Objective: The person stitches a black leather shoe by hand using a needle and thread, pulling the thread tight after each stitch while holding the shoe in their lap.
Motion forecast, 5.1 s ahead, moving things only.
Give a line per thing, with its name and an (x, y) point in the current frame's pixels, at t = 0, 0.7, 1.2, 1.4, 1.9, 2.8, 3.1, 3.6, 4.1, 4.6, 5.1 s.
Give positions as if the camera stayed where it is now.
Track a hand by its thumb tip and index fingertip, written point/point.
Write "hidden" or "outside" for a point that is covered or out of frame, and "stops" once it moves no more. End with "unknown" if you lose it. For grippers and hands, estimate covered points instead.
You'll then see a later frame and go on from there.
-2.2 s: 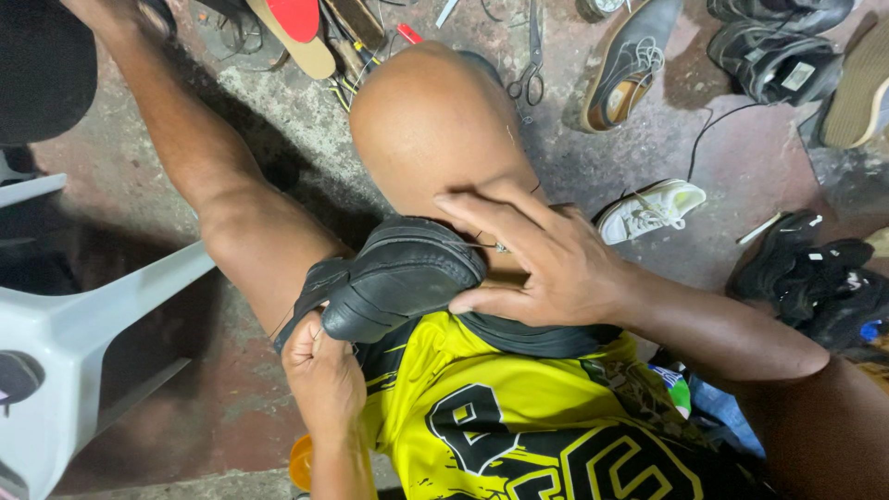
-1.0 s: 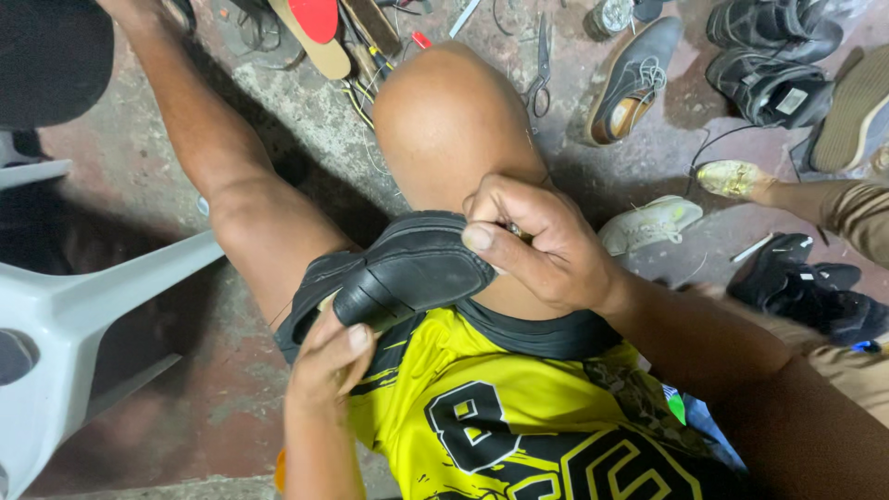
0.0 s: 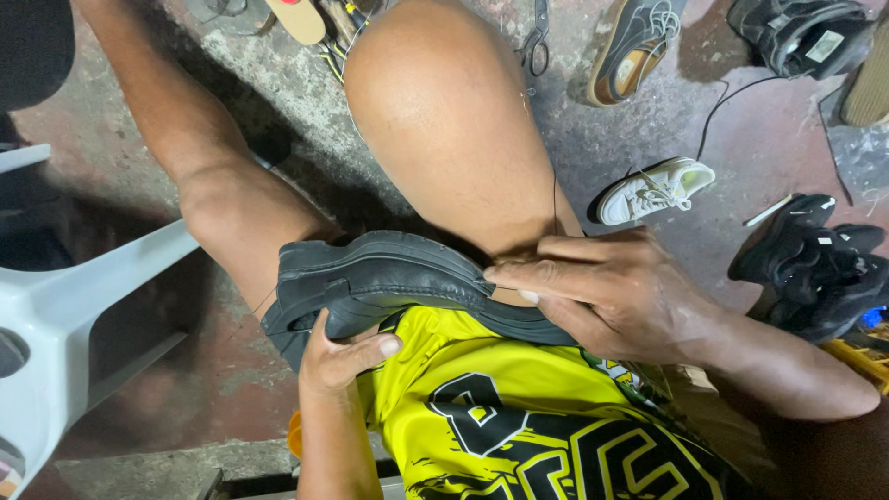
black leather loafer: (378, 283) (383, 282) (376, 285) (374, 285) (371, 287) (365, 299) (380, 289) (345, 301) (370, 284) (368, 290) (362, 289)
stitching awl needle: (503, 282) (498, 270) (476, 258) (467, 263) (460, 265) (518, 256) (538, 235) (470, 264) (479, 284) hidden hidden
black thread: (554, 201) (554, 201) (554, 201) (554, 201) (554, 201) (228, 349) (237, 350) (181, 375) (237, 327) (238, 330) (232, 324)
left hand: (389, 349)/(394, 283) (381, 369)/(406, 282) (366, 363)/(406, 275) (403, 336)/(410, 273) (452, 291)/(445, 275) (242, 410)/(222, 411) (359, 364)/(312, 357) (221, 408)/(241, 406) (359, 312)/(383, 284) (382, 314)/(401, 282) (370, 314)/(385, 276)
right hand: (541, 289)/(496, 272) (570, 310)/(507, 269) (526, 304)/(509, 272) (523, 282)/(489, 272) (521, 289)/(488, 275) (508, 270)/(493, 251) (525, 256)/(502, 228) (498, 279)/(469, 263) (519, 265)/(475, 263) (491, 286)/(453, 279) (499, 290)/(458, 278)

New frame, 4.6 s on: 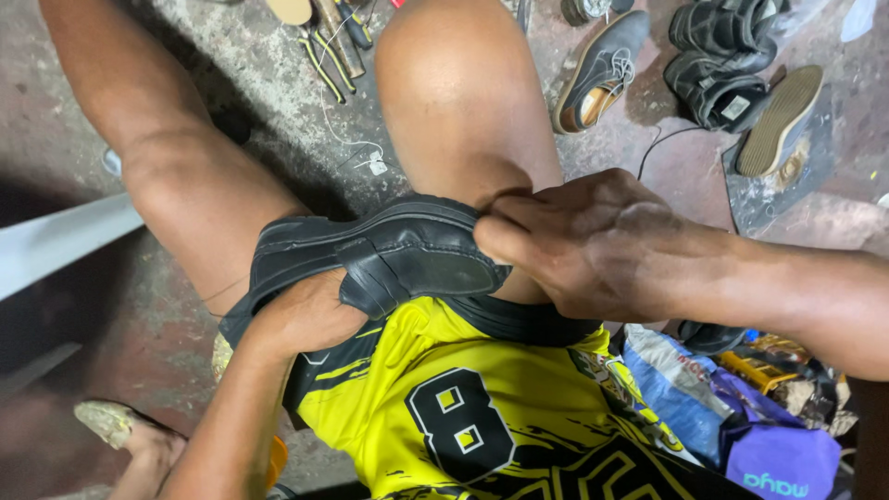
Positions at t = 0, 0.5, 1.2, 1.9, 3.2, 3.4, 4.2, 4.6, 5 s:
black leather loafer: (381, 258) (377, 255) (370, 248) (375, 254) (370, 245) (373, 248) (391, 267) (354, 289) (342, 290)
stitching awl needle: hidden hidden hidden (595, 202) (533, 235) (627, 102) (619, 229) (552, 213) (543, 221)
black thread: (222, 292) (220, 282) (218, 271) (527, 216) (531, 279) (533, 178) (539, 223) (222, 288) (222, 285)
left hand: (380, 290)/(400, 259) (369, 289)/(386, 251) (344, 297)/(354, 285) (285, 301)/(302, 276) (549, 282)/(516, 154) (545, 286)/(503, 154) (291, 332)/(269, 316) (277, 356)/(255, 353) (340, 306)/(333, 301)
right hand: (537, 251)/(505, 238) (550, 253)/(517, 235) (532, 231)/(534, 207) (582, 193)/(644, 178) (517, 233)/(527, 224) (670, 100)/(678, 89) (624, 203)/(589, 172) (497, 259)/(501, 178) (496, 264)/(493, 188)

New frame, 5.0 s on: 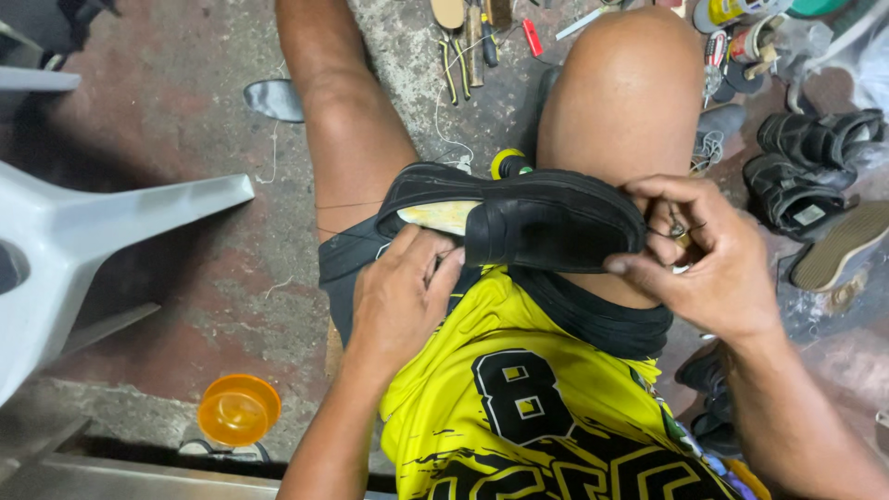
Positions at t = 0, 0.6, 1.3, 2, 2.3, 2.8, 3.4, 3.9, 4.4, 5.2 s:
black leather loafer: (511, 219) (523, 213) (526, 219) (474, 228) (525, 221) (525, 234) (527, 281) (564, 315) (605, 259) (697, 266)
stitching awl needle: (676, 231) (654, 245) (648, 256) (753, 249) (711, 258) (655, 269) (666, 335) (685, 366) (739, 356) (741, 327)
black thread: (347, 208) (338, 208) (409, 175) (668, 243) (683, 213) (689, 214) (760, 276) stops
left hand: (461, 253)/(451, 249) (218, 274)/(203, 277) (442, 235)/(415, 256) (423, 245)/(443, 228) (461, 251)/(438, 267) (437, 237)/(456, 225) (451, 307)/(474, 256) (469, 320)/(498, 272) (498, 236)/(505, 214) (435, 301)/(415, 288)
right hand: (611, 262)/(637, 189) (584, 267)/(616, 199) (590, 297)/(621, 188) (715, 248)/(708, 260) (610, 256)/(624, 267) (614, 254)/(619, 265) (601, 358)/(617, 295) (613, 401)/(657, 300) (688, 339)/(748, 273) (680, 322)/(731, 253)

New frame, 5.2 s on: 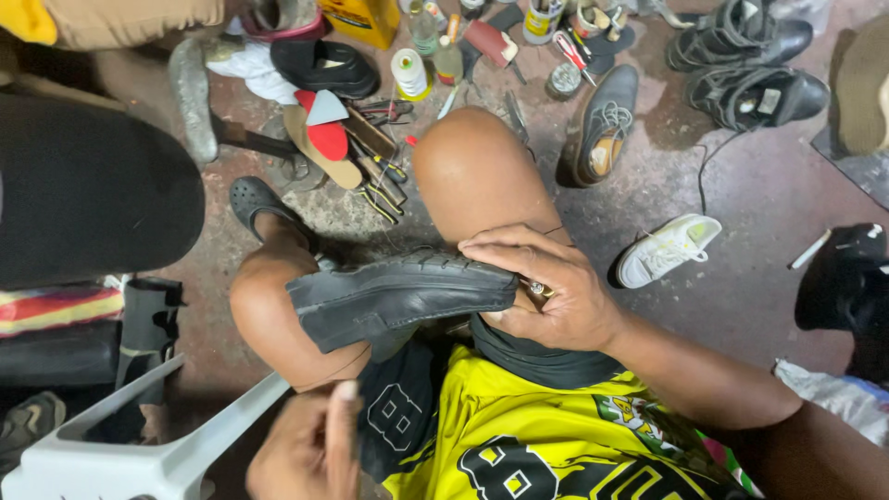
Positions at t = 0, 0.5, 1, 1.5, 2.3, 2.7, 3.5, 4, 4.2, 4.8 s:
black leather loafer: (400, 297) (426, 289) (426, 279) (411, 280) (340, 300) (376, 283) (408, 333) (411, 326) (411, 330) (402, 331)
stitching awl needle: (535, 287) (537, 288) (570, 263) (508, 283) (490, 276) (503, 265) (533, 342) (523, 345) (516, 347) (540, 327)
left hand: (346, 395)/(344, 390) (490, 316)/(449, 253) (481, 312)/(439, 251) (478, 310)/(436, 248) (472, 298)/(439, 250) (378, 363)/(353, 360) (416, 395)/(422, 343) (480, 377)/(476, 362) (487, 370)/(481, 364) (465, 361)/(470, 344)
right hand: (492, 311)/(471, 249) (502, 317)/(476, 253) (573, 259)/(551, 250) (550, 293)/(509, 274) (552, 323)/(494, 272) (568, 311)/(516, 262) (566, 343)/(534, 338) (544, 361)/(522, 342) (551, 379)/(520, 345) (533, 350)/(535, 342)

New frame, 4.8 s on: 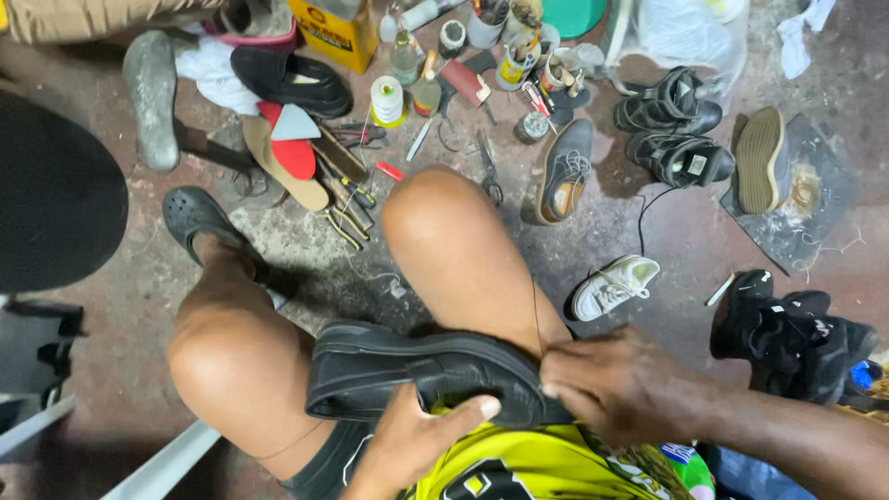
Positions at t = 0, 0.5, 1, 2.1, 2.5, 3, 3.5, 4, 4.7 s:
stitching awl needle: (559, 364) (578, 347) (585, 342) (587, 344) (588, 346) (588, 346) (551, 365) hidden hidden
black thread: (536, 312) (536, 312) (332, 429) (334, 447) (336, 430) (294, 469) (534, 313) stops
left hand: (495, 401)/(493, 384) (366, 452)/(289, 434) (305, 458)/(297, 460) (333, 467)/(296, 446) (352, 456)/(346, 460) (396, 393)/(392, 381) (405, 416)/(441, 392) (434, 399)/(449, 385) (420, 402)/(430, 389)
right hand: (558, 388)/(558, 379) (553, 362)/(550, 357) (557, 360)/(556, 354) (559, 358)/(557, 350) (562, 361)/(559, 360) (566, 363)/(545, 361) (574, 372)/(559, 364) (563, 387)/(534, 357) (566, 386)/(545, 360)

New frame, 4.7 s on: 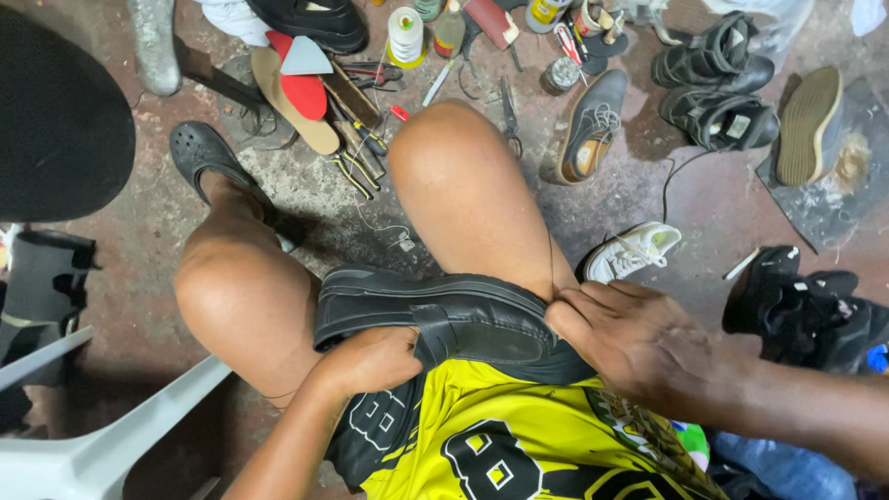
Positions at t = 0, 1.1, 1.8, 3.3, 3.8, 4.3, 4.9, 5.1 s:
black leather loafer: (438, 322) (422, 313) (450, 303) (411, 308) (424, 303) (423, 321) (429, 314) (432, 317)
stitching awl needle: hidden (565, 315) hidden hidden (561, 340) (574, 335) (571, 322) (575, 322)
black thread: (551, 264) (548, 276) (558, 297) (556, 297) (555, 357) (320, 371) (228, 401) (267, 391)
left hand: (424, 352)/(434, 339) (421, 338)/(436, 333) (499, 363)/(475, 334) (581, 367)/(542, 258) (572, 356)/(548, 267) (389, 403)/(363, 420) (134, 427)/(135, 471) (148, 416)/(142, 434)
right hand: (582, 345)/(561, 317) (565, 331)/(593, 295) (587, 329)/(637, 313) (699, 174)/(683, 154) (583, 346)/(561, 308) (532, 375)/(527, 310) (538, 358)/(536, 303) (540, 357)/(533, 300)

